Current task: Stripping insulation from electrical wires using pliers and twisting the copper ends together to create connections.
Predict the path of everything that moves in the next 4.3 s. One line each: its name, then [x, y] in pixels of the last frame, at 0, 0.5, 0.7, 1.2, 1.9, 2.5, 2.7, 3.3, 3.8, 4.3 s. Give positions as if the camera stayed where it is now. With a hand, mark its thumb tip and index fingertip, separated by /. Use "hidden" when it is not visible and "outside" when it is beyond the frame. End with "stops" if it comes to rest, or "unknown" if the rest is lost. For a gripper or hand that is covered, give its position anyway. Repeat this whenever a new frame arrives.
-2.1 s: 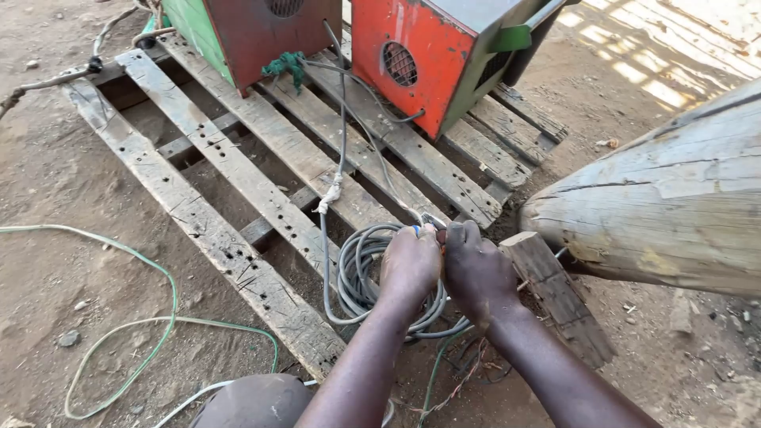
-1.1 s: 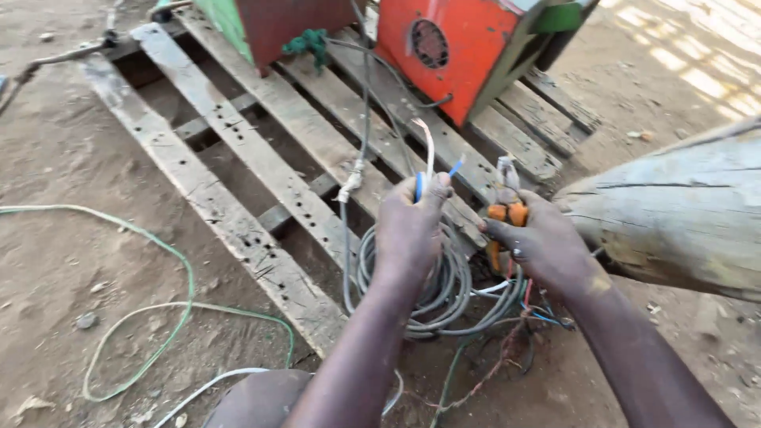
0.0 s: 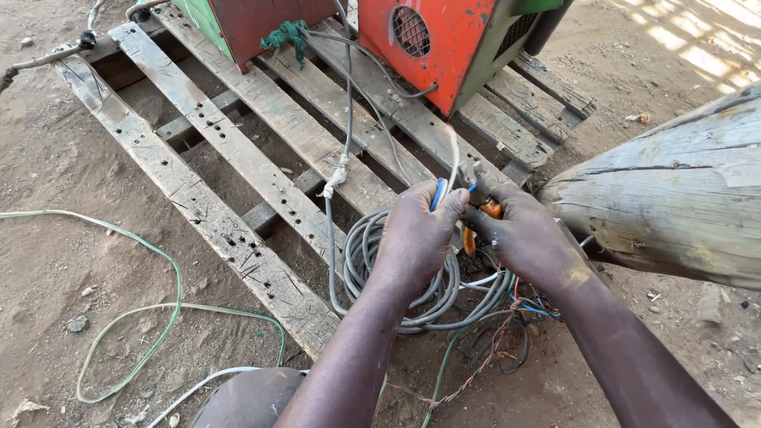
orange-handled pliers: [485, 203] [480, 206] [479, 209] [458, 213] [435, 213] [396, 186] [393, 192] [403, 199] [482, 189] [510, 185]
blue and white twin wire: [442, 191] [443, 191] [443, 191] [428, 190] [430, 210] [391, 201] [386, 205] [399, 210] [391, 183] [432, 181]
left hand: [462, 191]/[461, 212] [461, 187]/[461, 207] [463, 187]/[463, 206] [463, 182]/[456, 208] [421, 201]/[444, 219] [402, 195]/[411, 210] [396, 201]/[399, 213] [419, 206]/[446, 218] [410, 193]/[433, 207] [451, 194]/[463, 194]
right hand: [463, 211]/[461, 206] [449, 209]/[449, 209] [451, 210]/[454, 219] [456, 226]/[468, 181] [451, 223]/[455, 194] [419, 213]/[418, 192] [414, 217]/[412, 197] [427, 242]/[427, 209] [450, 214]/[481, 196] [476, 202]/[486, 191]

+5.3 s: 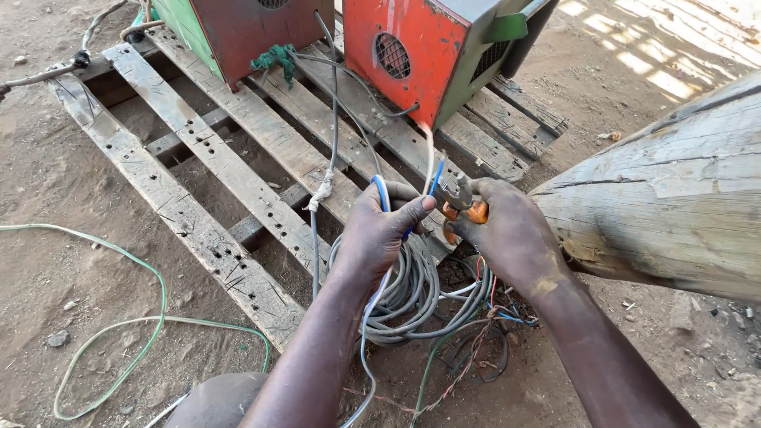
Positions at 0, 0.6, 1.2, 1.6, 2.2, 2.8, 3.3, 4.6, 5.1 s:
orange-handled pliers: [465, 207] [455, 213] [454, 213] [457, 212] [409, 206] [365, 207] [388, 238] [443, 205] [493, 174]
blue and white twin wire: [384, 194] [383, 190] [405, 199] [408, 201] [392, 211] [368, 218] [417, 213] [398, 182] [413, 195]
left hand: [437, 198]/[422, 195] [420, 198]/[415, 191] [448, 208]/[439, 211] [459, 214]/[450, 211] [427, 203]/[420, 225] [384, 227]/[401, 243] [402, 225]/[406, 225] [401, 202]/[420, 202] [409, 196]/[411, 192]
right hand: [448, 225]/[457, 191] [444, 233]/[443, 212] [433, 227]/[450, 225] [450, 217]/[465, 217] [432, 234]/[434, 190] [393, 221]/[388, 214] [401, 237]/[401, 222] [440, 227]/[460, 199] [460, 186]/[479, 168]

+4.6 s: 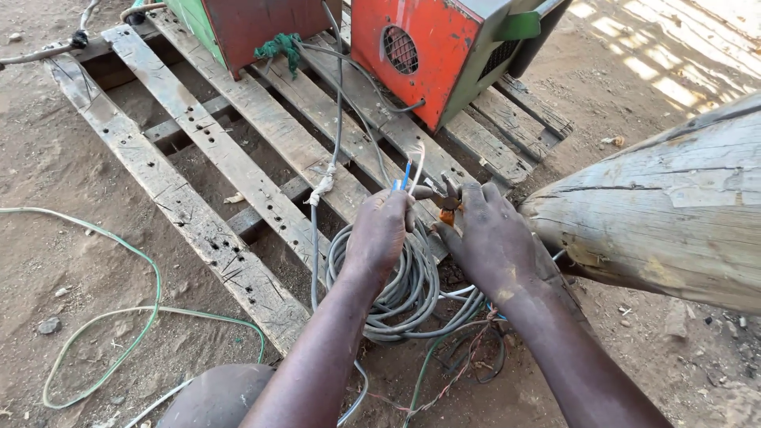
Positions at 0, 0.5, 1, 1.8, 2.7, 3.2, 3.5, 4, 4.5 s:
orange-handled pliers: [448, 208] [502, 179] [481, 203] [469, 223] [467, 226] [467, 227] [459, 230] [464, 224] [430, 218]
blue and white twin wire: [404, 183] [419, 197] [415, 195] [424, 209] [448, 234] [453, 223] [447, 225] [451, 219] [397, 202]
left hand: [407, 204]/[426, 204] [415, 197]/[417, 194] [430, 196]/[400, 176] [403, 177]/[412, 189] [446, 221]/[454, 224] [444, 220]/[448, 227] [443, 220]/[444, 230] [445, 225]/[440, 233] [423, 200]/[417, 230]
right hand: [444, 230]/[466, 203] [469, 190]/[489, 172] [466, 203]/[474, 184] [445, 237]/[464, 216] [466, 250]/[453, 221] [438, 250]/[449, 235] [434, 244]/[441, 238] [449, 236]/[461, 222] [444, 249]/[447, 218]

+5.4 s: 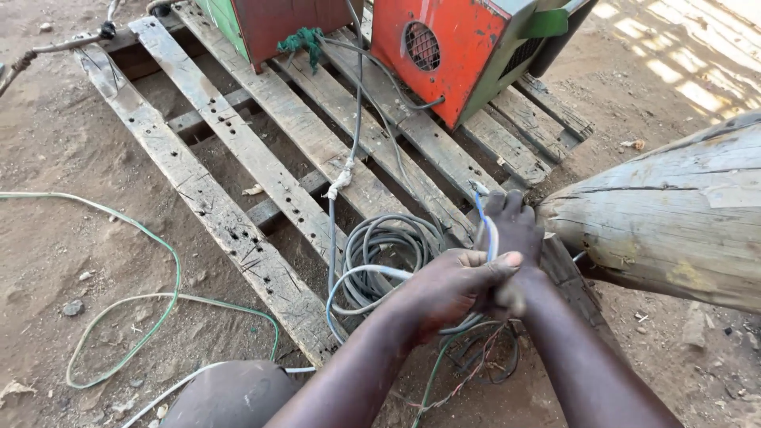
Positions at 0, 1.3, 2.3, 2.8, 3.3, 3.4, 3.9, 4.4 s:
orange-handled pliers: [480, 193] hidden [472, 210] [484, 191] [530, 187] [528, 193] [535, 202] [551, 187]
blue and white twin wire: [491, 238] [400, 207] [401, 195] [406, 185] [465, 194] [466, 194] [437, 188] [437, 188]
left hand: [509, 268]/[517, 284] [410, 216]/[415, 232] [445, 197]/[454, 202] [447, 190]/[459, 195] [460, 203]/[463, 203] [462, 202]/[465, 202] [472, 190]/[483, 193] [487, 194]/[490, 198]
right hand: [487, 214]/[493, 204] [420, 215]/[415, 208] [451, 227]/[473, 205] [465, 203]/[483, 190] [484, 189]/[494, 173] [485, 193]/[491, 179] [495, 192]/[499, 185] [506, 184]/[514, 176]

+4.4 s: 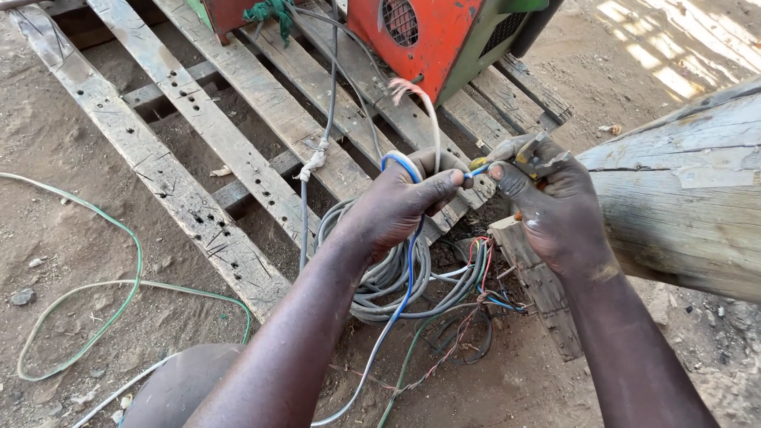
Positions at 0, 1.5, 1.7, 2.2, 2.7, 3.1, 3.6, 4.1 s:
orange-handled pliers: [527, 166] [458, 200] [460, 200] [444, 206] [430, 197] [433, 185] [459, 194] [453, 200]
blue and white twin wire: [410, 168] [404, 163] [405, 162] [395, 163] [388, 169] [398, 189] [375, 175] [384, 173]
left hand: [461, 174]/[465, 178] [440, 184]/[436, 186] [444, 186]/[440, 186] [445, 172]/[434, 202] [437, 178]/[414, 203] [430, 190]/[433, 216] [418, 183]/[418, 196] [419, 166]/[422, 179]
right hand: [482, 163]/[490, 155] [441, 217]/[458, 216] [447, 214]/[461, 213] [435, 217]/[452, 188] [434, 209]/[444, 197] [438, 213]/[448, 180] [432, 207]/[441, 197] [444, 213]/[455, 204]

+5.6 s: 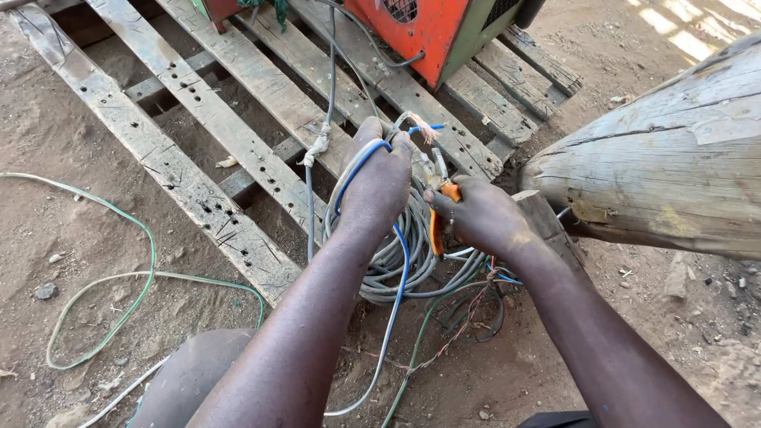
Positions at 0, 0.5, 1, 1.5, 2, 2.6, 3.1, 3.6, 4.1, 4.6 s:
orange-handled pliers: [441, 189] [456, 168] [445, 169] [440, 174] stops
blue and white twin wire: [376, 145] [384, 147] [397, 151] [393, 151] [397, 154] stops
left hand: [397, 135]/[402, 148] [403, 137]/[407, 153] [412, 132]/[419, 147] [403, 133]/[407, 146] [409, 138]/[408, 151] [412, 136]/[413, 150] [414, 140]/[412, 151] [415, 144]/[412, 152] [409, 144]/[407, 151] [407, 144]/[405, 151]
right hand: [430, 200]/[447, 211] [438, 187]/[455, 180] [430, 179]/[451, 181] [419, 182]/[443, 191] [426, 185]/[447, 189] [434, 186]/[456, 184] [431, 182]/[441, 179] [428, 186]/[425, 171] [430, 184]/[431, 171] [430, 184]/[430, 167]

